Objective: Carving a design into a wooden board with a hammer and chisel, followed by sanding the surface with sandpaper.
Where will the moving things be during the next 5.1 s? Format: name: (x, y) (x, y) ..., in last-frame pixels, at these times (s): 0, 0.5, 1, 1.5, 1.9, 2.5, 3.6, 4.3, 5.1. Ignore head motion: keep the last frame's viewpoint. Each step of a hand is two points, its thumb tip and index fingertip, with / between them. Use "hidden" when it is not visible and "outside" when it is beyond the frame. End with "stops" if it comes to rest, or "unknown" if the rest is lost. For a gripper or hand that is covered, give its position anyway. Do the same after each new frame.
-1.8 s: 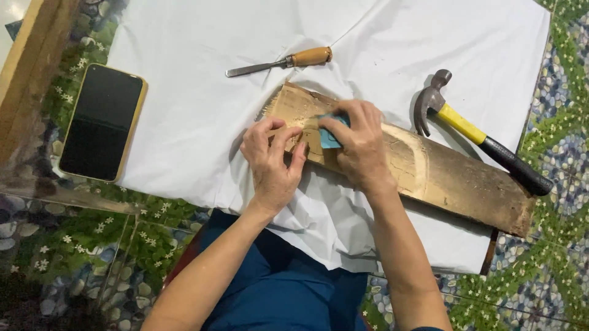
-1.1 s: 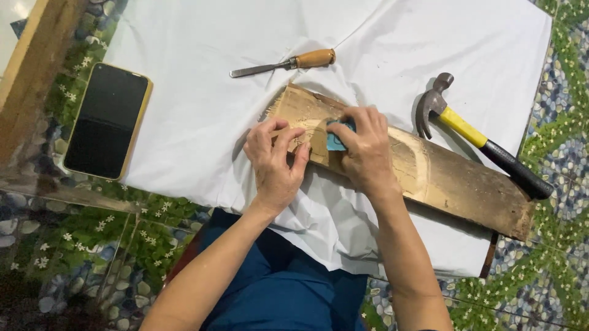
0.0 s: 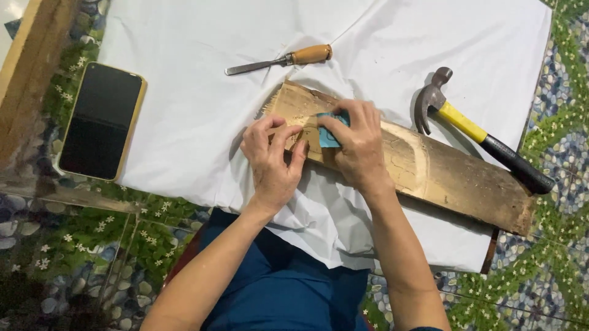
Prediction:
blue-backed sandpaper sheet: (331, 131) (333, 134) (338, 139) (341, 140) (338, 144) (336, 147) (334, 148) (347, 138) (340, 140)
right hand: (329, 133)/(318, 124) (335, 133)/(326, 126) (332, 143)/(331, 132) (330, 142)/(331, 133) (332, 143)/(332, 134) (327, 148)/(330, 137) (332, 142)/(327, 138) (352, 134)/(341, 128) (337, 139)/(336, 130)

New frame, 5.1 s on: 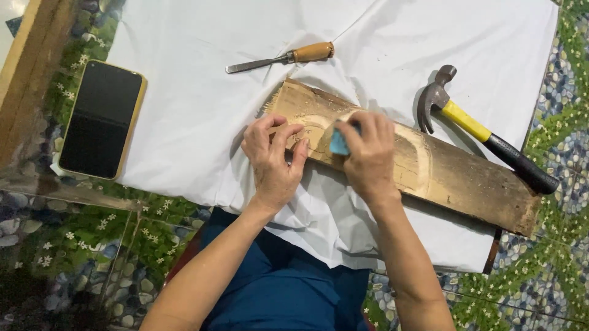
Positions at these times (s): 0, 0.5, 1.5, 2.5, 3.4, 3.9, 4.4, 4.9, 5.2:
blue-backed sandpaper sheet: (342, 140) (348, 138) (493, 235) (435, 151) (386, 137) (525, 222) (523, 238) (527, 261) (550, 257)
carved wooden board: (400, 159) (400, 158) (425, 164) (425, 164) (402, 153) (401, 160) (400, 164) (402, 188) (408, 188)
left hand: (309, 139)/(301, 131) (308, 139)/(301, 131) (379, 157)/(377, 123) (409, 153)/(413, 144) (328, 132)/(323, 120) (292, 133)/(268, 106) (294, 134)/(277, 110) (291, 165)/(277, 139) (289, 162)/(276, 137)
right hand: (339, 139)/(338, 129) (357, 136)/(345, 127) (484, 219)/(490, 214) (429, 154)/(437, 141) (386, 138)/(381, 125) (513, 216)/(516, 217) (535, 228)/(537, 221) (538, 247)/(534, 248) (563, 247)/(562, 259)

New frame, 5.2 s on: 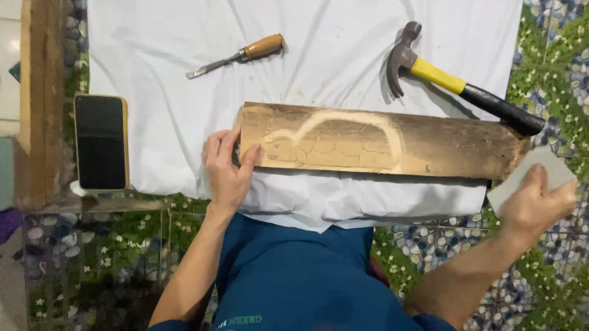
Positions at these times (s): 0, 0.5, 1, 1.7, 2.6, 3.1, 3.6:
blue-backed sandpaper sheet: (530, 180) (328, 131) (334, 122) (317, 131) (348, 120) (444, 122) (457, 174)
carved wooden board: (381, 143) (379, 142) (379, 141) (379, 141) (378, 141) (381, 141) (395, 146)
left hand: (255, 146)/(240, 126) (257, 131)/(239, 112) (254, 131)/(238, 114) (255, 131)/(240, 115) (253, 130)/(239, 114) (257, 131)/(241, 114) (346, 156)/(339, 121)
right hand: (542, 168)/(542, 180) (331, 127)/(325, 126) (339, 117)/(333, 121) (314, 127)/(314, 133) (326, 123)/(316, 125) (455, 128)/(445, 120) (462, 165)/(464, 160)

